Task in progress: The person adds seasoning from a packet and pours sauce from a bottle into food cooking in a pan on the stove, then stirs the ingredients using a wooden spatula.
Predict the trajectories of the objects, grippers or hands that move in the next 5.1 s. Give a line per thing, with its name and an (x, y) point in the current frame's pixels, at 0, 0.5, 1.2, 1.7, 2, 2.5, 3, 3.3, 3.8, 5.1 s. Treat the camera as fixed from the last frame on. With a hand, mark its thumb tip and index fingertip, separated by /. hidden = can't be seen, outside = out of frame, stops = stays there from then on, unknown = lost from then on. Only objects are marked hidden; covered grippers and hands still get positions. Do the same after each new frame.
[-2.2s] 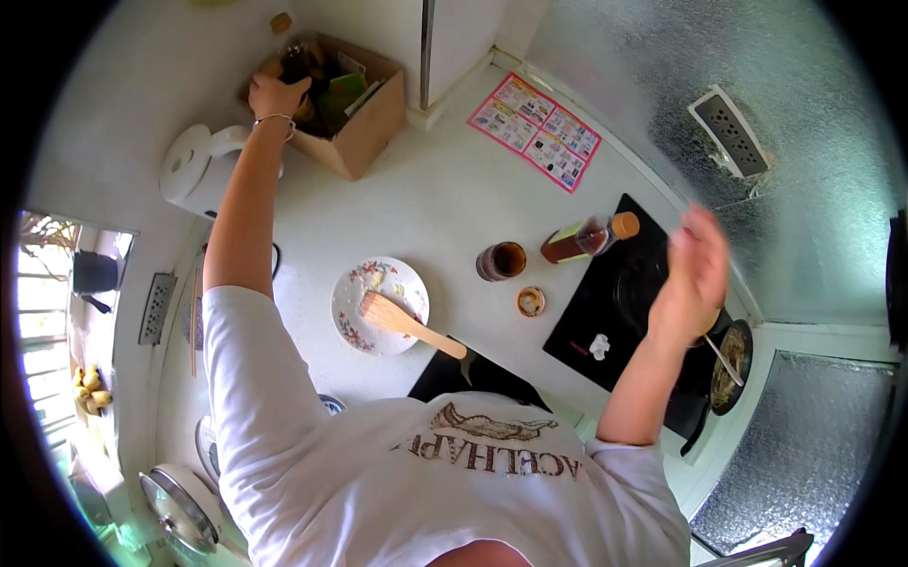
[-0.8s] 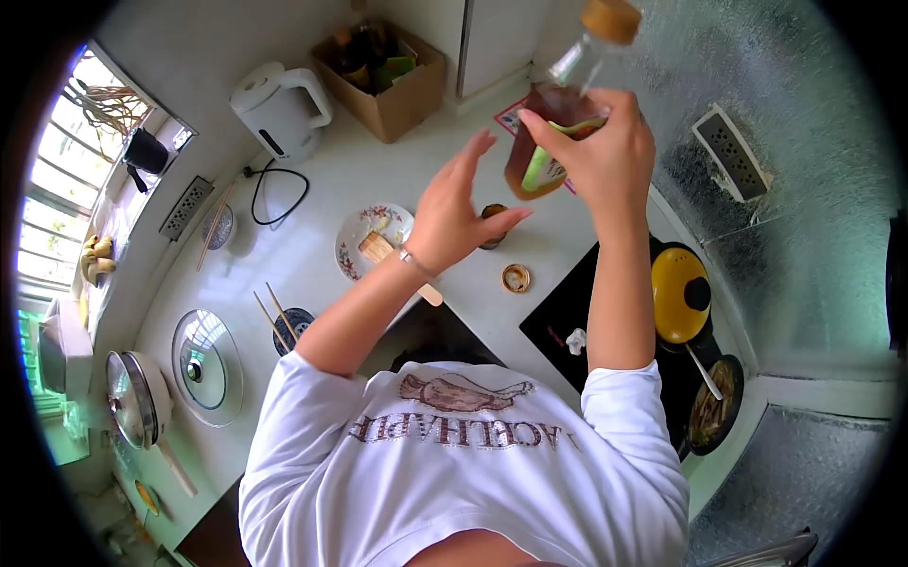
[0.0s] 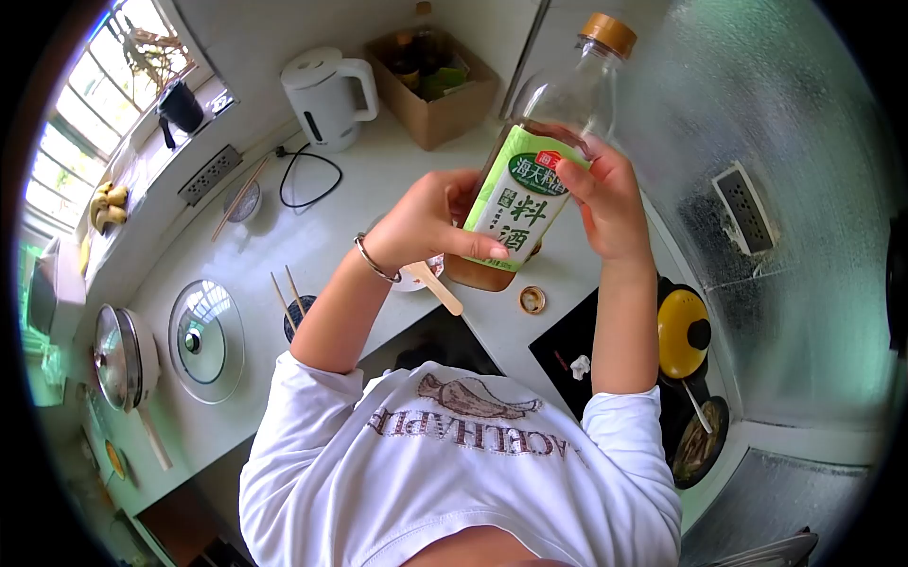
cooking wine bottle with green label: (536, 167) (468, 151) (503, 170) stops
orange jar lid: (532, 299) (532, 299) (532, 299) (532, 299) (533, 299) (550, 273) (555, 245) (531, 237) (526, 239) (526, 245)
left hand: (507, 256)/(506, 192) (398, 231)/(404, 187) (368, 320)/(356, 332) (395, 312)/(412, 314) (425, 300)/(441, 295) (469, 284)/(476, 277) (519, 270)/(508, 228) (522, 262)/(514, 231) stops
right hand: (560, 159)/(538, 130) (482, 129)/(467, 112) (496, 166)/(511, 163) (508, 181)/(526, 158) (534, 300)/(555, 270) (544, 284)/(564, 263) (557, 259)/(565, 233) (528, 252)/(534, 219) (530, 254)/(518, 221) (538, 251)/(511, 232)

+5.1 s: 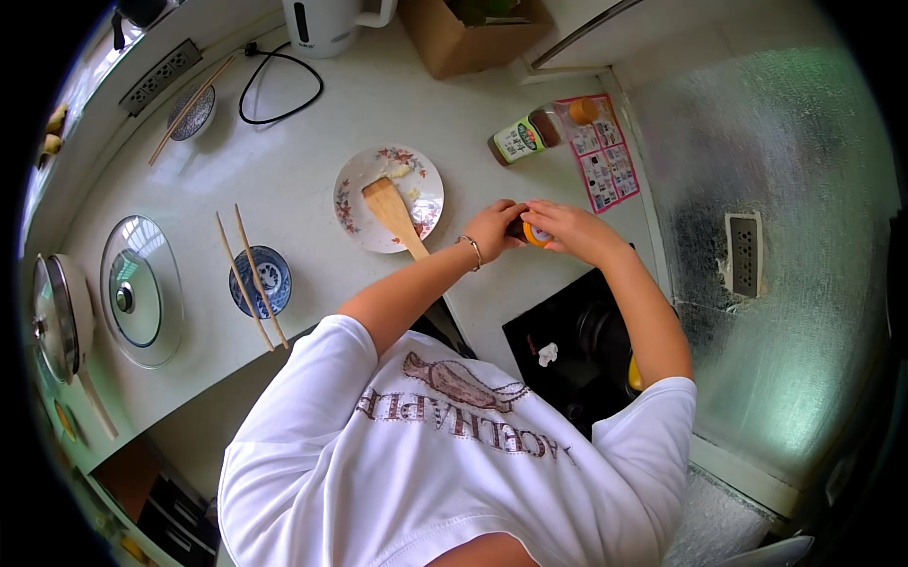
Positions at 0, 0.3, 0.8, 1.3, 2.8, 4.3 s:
small dark sauce jar: (519, 228) (518, 225) (520, 228) (522, 215) (537, 174) (537, 174)
orange jar lid: (538, 231) (534, 224) (536, 228) (544, 216) (559, 169) (559, 169)
wooden spatula: (400, 225) (400, 225) (400, 225) (400, 225) (400, 225) (636, 489)
left hand: (522, 244)/(527, 207) (523, 244)/(527, 207) (522, 245)/(529, 208) (521, 238)/(516, 194) (253, 396)/(269, 384) (432, 437)/(441, 429)
right hand: (552, 245)/(530, 217) (528, 245)/(547, 212) (540, 250)/(536, 206) (532, 233)/(551, 198) (450, 261)/(463, 245) (595, 524)/(591, 516)

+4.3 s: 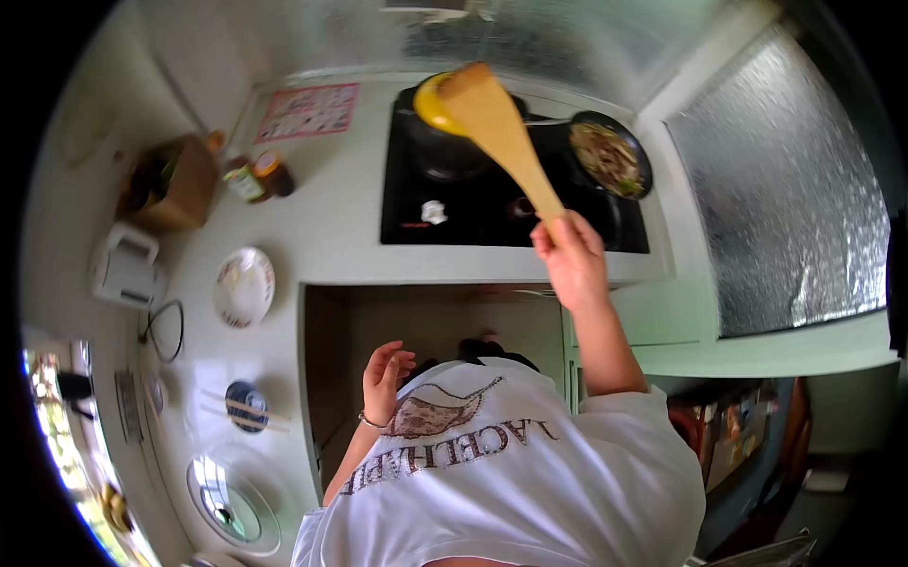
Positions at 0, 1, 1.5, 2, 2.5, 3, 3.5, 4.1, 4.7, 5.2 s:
wooden spatula: (511, 146) (652, 170) (642, 143) (641, 157) (646, 161) (637, 153) (639, 144) (656, 134) (639, 151) (645, 160)
left hand: (396, 356)/(401, 344) (423, 357)/(421, 355) (415, 368)/(409, 362) (406, 374)/(397, 366) (404, 378)/(393, 369) (413, 369)/(402, 357) (412, 376)/(400, 368) (411, 384)/(400, 376) (411, 378)/(401, 370) (413, 372)/(405, 367)
right hand: (566, 220)/(549, 222) (663, 186)/(661, 177) (650, 160)/(649, 153) (653, 173)/(649, 165) (657, 174)/(655, 167) (645, 164)/(643, 159) (658, 139)/(655, 143) (670, 139)/(667, 139) (651, 160)/(648, 155) (659, 167)/(655, 161)

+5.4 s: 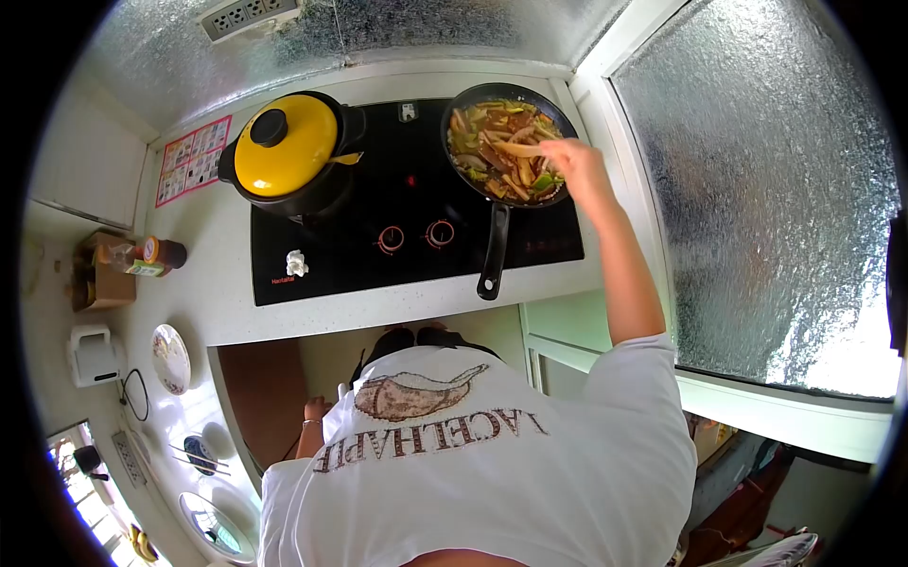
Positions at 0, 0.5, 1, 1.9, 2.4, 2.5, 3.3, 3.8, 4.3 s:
wooden spatula: (529, 150) (542, 139) (526, 129) (520, 163) (516, 169) (515, 173) (506, 150) (507, 128) (523, 130)
right hand: (551, 154)/(547, 145) (577, 125)/(571, 129) (565, 122)/(558, 124) (530, 173)/(527, 164) (537, 181)/(535, 172) (538, 187)/(537, 177) (527, 131)/(529, 136) (536, 116)/(534, 121) (560, 127)/(557, 130)

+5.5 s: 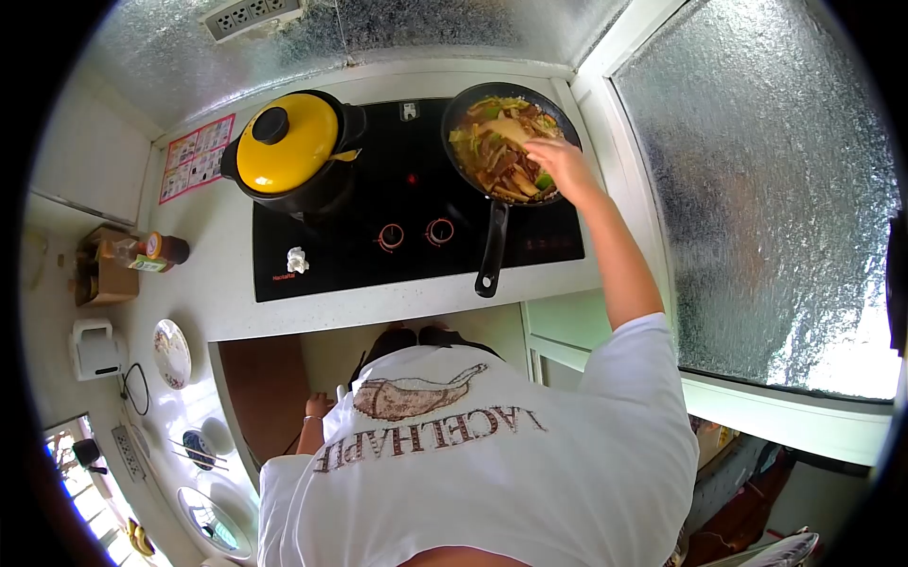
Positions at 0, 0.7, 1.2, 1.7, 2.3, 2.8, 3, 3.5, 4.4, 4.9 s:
wooden spatula: (516, 133) (561, 127) (567, 142) (575, 137) (570, 129) (534, 137) (574, 129) (533, 143) (560, 159) (560, 169)
right hand: (536, 159)/(530, 147) (578, 136)/(577, 130) (577, 141)/(576, 138) (610, 129)/(602, 137) (601, 125)/(594, 127) (551, 134)/(550, 134) (595, 128)/(595, 127) (553, 152)/(552, 146) (596, 151)/(593, 147) (582, 167)/(577, 162)

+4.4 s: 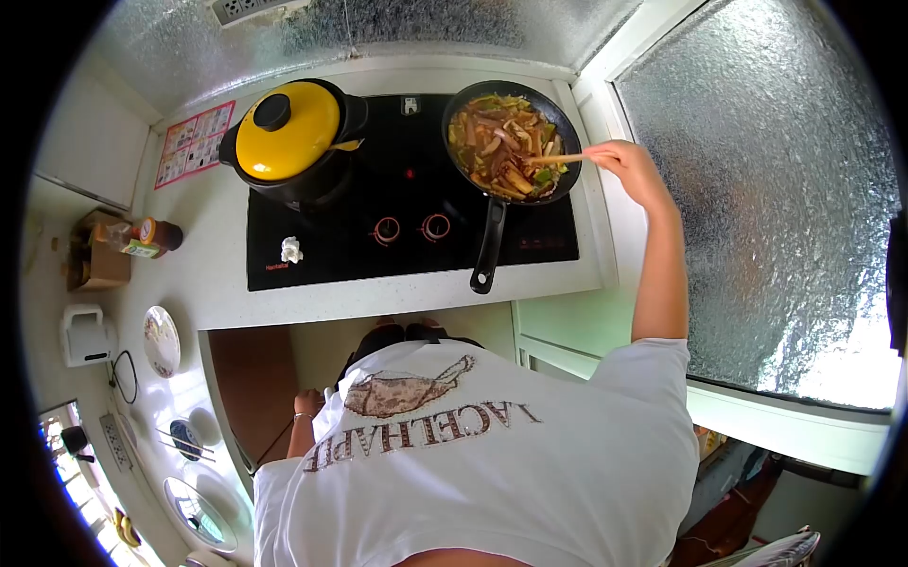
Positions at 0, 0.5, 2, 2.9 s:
wooden spatula: (560, 159) (560, 169) (503, 130) (507, 128)
left hand: (326, 397)/(320, 395) (325, 395)/(321, 393) (463, 249)/(458, 257) (441, 238)/(437, 243)
right hand: (596, 153)/(594, 149) (582, 168)/(577, 164) (525, 124)/(522, 125) (518, 149)/(513, 138)

